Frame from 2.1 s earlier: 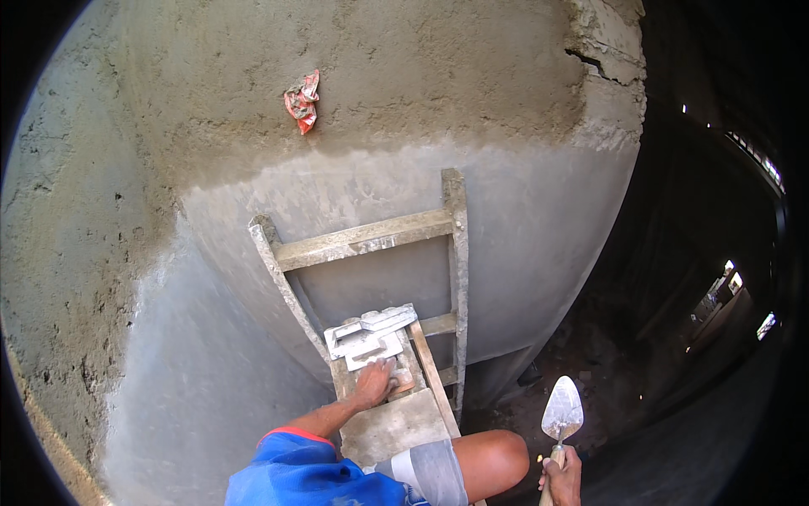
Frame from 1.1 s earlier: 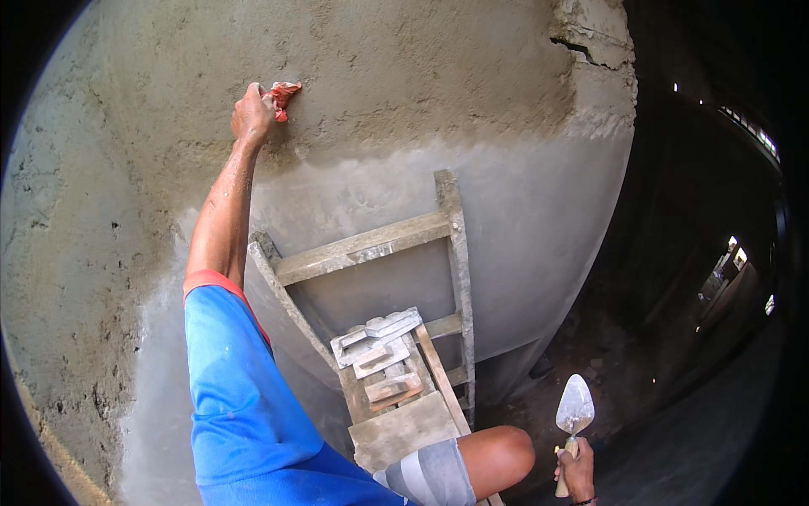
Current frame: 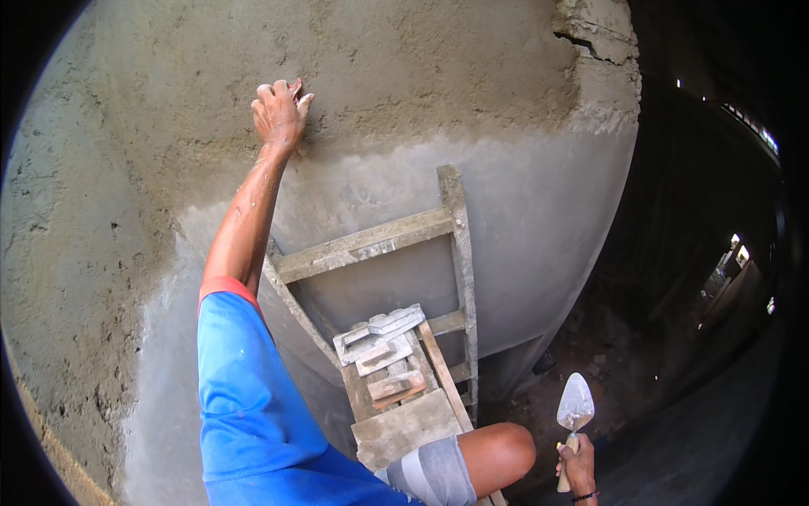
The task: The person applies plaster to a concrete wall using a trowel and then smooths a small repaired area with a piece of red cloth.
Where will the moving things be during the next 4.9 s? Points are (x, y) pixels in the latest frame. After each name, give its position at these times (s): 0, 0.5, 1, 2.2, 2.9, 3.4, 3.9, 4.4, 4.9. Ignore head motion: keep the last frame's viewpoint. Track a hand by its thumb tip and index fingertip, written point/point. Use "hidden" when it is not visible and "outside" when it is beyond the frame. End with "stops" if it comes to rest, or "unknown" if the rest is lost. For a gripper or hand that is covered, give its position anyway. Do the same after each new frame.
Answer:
pointed metal trowel with wooden handle: (575, 411) (571, 411) (570, 411) (564, 411) (551, 288) (317, 73) (290, 58) (296, 64) (337, 47)
crumpled red cloth: (296, 89) (294, 115) (289, 93) (293, 90) (298, 97) (303, 102) (303, 99) (307, 98) (295, 97)
left hand: (304, 94)/(282, 90) (286, 98)/(279, 102) (292, 102)/(286, 106) (311, 96)/(288, 99) (316, 113)/(301, 105) (314, 119)/(302, 109) (316, 120)/(304, 108) (317, 117)/(307, 109) (290, 109)/(289, 113)
right hand: (562, 449)/(567, 442) (560, 450)/(565, 442) (559, 448)/(563, 441) (554, 447)/(559, 439) (562, 342)/(566, 325) (373, 73)/(369, 70) (344, 48)/(345, 46) (346, 48)/(345, 49) (387, 62)/(389, 57)

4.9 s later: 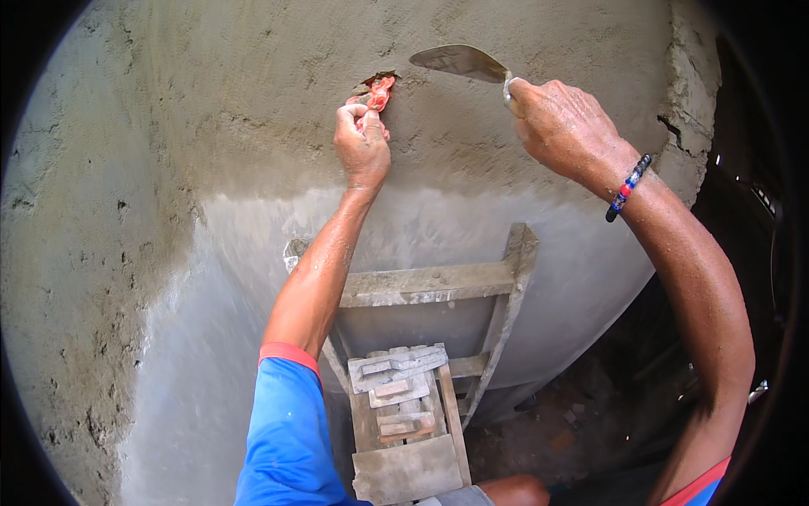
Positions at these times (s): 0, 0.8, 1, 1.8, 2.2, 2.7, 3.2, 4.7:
pointed metal trowel with wooden handle: (475, 65) (491, 149) (489, 145) (491, 139) (496, 143) (518, 168) (526, 175) (415, 89)
crumpled red cloth: (379, 95) (386, 88) (377, 85) (375, 97) (372, 102) (371, 108) (376, 92) (357, 94)
left hand: (376, 111)/(373, 116) (379, 101)/(374, 77) (373, 114)/(384, 86) (372, 123)/(375, 115) (365, 122)/(361, 119) (370, 146)/(365, 139) (371, 114)/(366, 82) (352, 92)/(355, 78)
right hand: (533, 111)/(534, 105) (505, 206)/(510, 207) (502, 203)/(508, 202) (508, 214)/(510, 202) (513, 218)/(514, 207) (534, 241)/(539, 232) (543, 252)/(546, 237) (480, 131)/(477, 136)

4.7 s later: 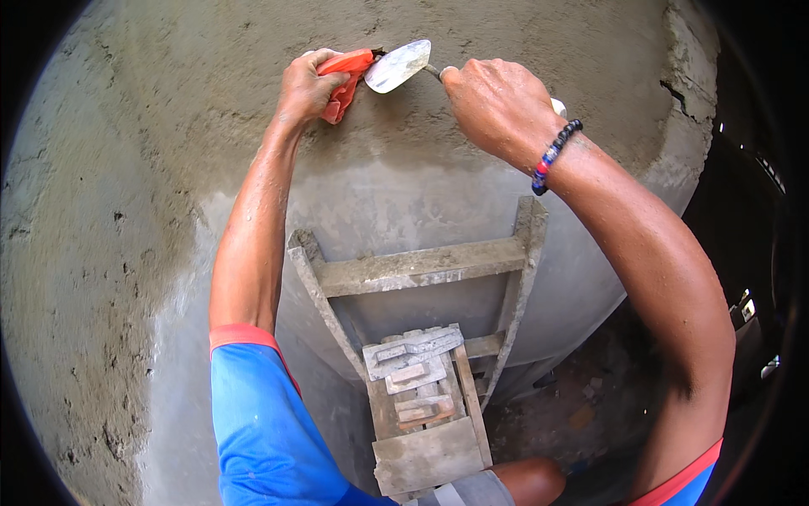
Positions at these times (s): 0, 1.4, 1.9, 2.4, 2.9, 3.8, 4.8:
pointed metal trowel with wooden handle: (406, 63) (415, 71) (454, 76) (489, 103) (485, 105) (491, 128) (425, 137)
crumpled red cloth: (348, 76) (344, 80) (353, 78) (374, 70) (363, 80) (358, 67) (344, 71)
left hand: (342, 75)/(344, 61) (337, 74)/(340, 64) (350, 84)/(348, 67) (419, 99)/(386, 68) (338, 78)/(330, 86) (347, 93)/(370, 68) (342, 66)/(346, 56)
right hand: (478, 101)/(476, 107) (473, 114)/(472, 116) (507, 144)/(507, 137) (523, 174)/(533, 165) (509, 180)/(516, 176) (528, 196)/(535, 182) (428, 186)/(437, 192)

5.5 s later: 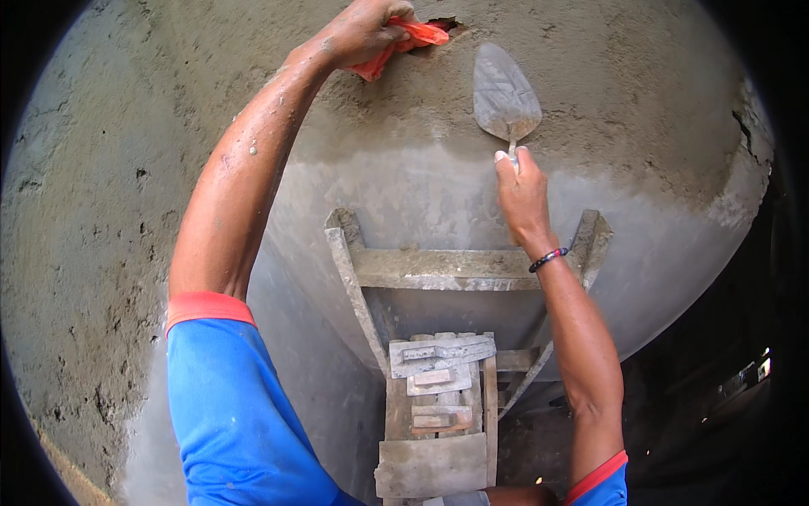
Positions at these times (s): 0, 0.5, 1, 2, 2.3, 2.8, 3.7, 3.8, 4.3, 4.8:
pointed metal trowel with wooden handle: (508, 104) (417, 149) (548, 132) (441, 240) (417, 249) (494, 280) (424, 242) (399, 271) (389, 258) (413, 263)
crumpled red cloth: (399, 43) (395, 43) (410, 40) (375, 63) (373, 62) (377, 65) (366, 69) (366, 71) (364, 68) (362, 65)
left hand: (397, 35)/(396, 30) (396, 33)/(393, 29) (407, 34)/(404, 30) (403, 34)/(396, 29) (399, 32)/(397, 27) (403, 36)/(400, 38) (396, 25)/(392, 22) (399, 33)/(393, 28) (407, 30)/(399, 24) (414, 31)/(407, 24)
right hand: (491, 162)/(501, 168) (447, 188)/(464, 186) (513, 191)/(521, 199) (473, 274)/(474, 268) (462, 295)/(462, 284) (521, 324)/(529, 313) (452, 283)/(458, 277) (440, 304)/(442, 298) (423, 289)/(424, 289) (449, 305)/(452, 301)

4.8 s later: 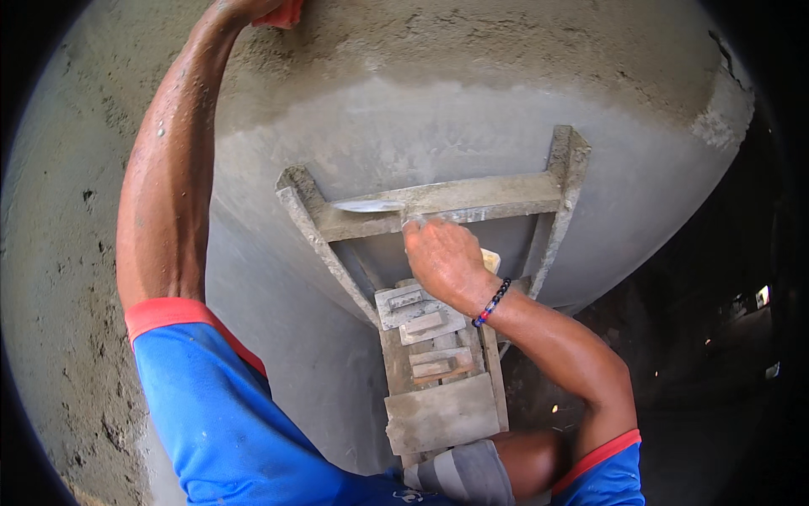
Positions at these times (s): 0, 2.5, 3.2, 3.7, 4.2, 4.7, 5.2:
pointed metal trowel with wooden handle: (378, 206) (543, 406) (544, 419) (540, 419) (537, 417) (536, 419) (533, 426)
crumpled red cloth: (283, 14) (284, 23) (333, 14) (339, 27) (340, 7) (337, 9) (313, 20)
left hand: outside outside outside outside (350, 0)/outside (345, 14)/(335, 9) (277, 137)/(262, 141)
right hand: (424, 245)/(427, 241) (542, 439)/(542, 437) (547, 451)/(553, 446) (543, 450)/(548, 443) (540, 449)/(545, 443) (541, 451)/(544, 442) (527, 460)/(537, 453)

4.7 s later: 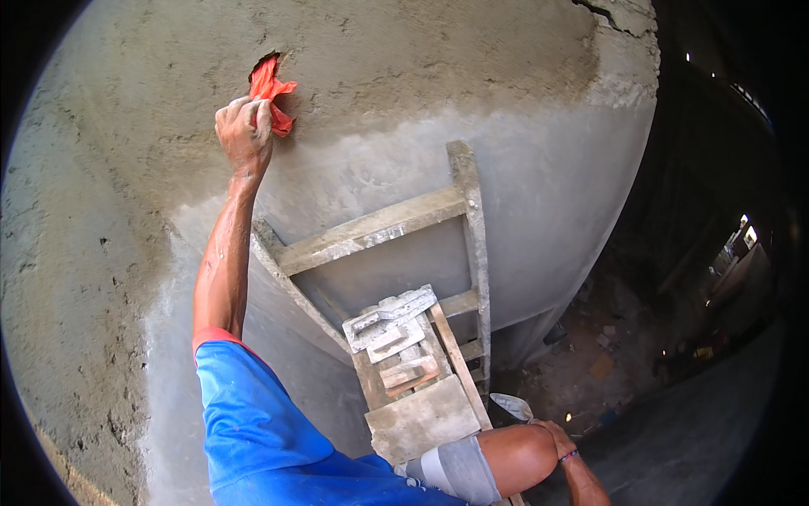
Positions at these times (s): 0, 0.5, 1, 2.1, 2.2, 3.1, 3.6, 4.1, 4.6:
crumpled red cloth: (269, 94) (255, 105) (269, 93) (265, 107) (267, 107) (294, 93) (313, 29) (276, 46) (278, 45)
left hand: (267, 103)/(262, 101) (240, 200)/(229, 204) (266, 102)/(246, 101) (256, 61)/(252, 68) (256, 60)/(251, 66) (279, 82)/(283, 95) (298, 33)/(292, 40) (244, 16)/(246, 11) (222, 36)/(223, 32)
right hand: (530, 437)/(532, 430) (520, 451)/(530, 443) unknown

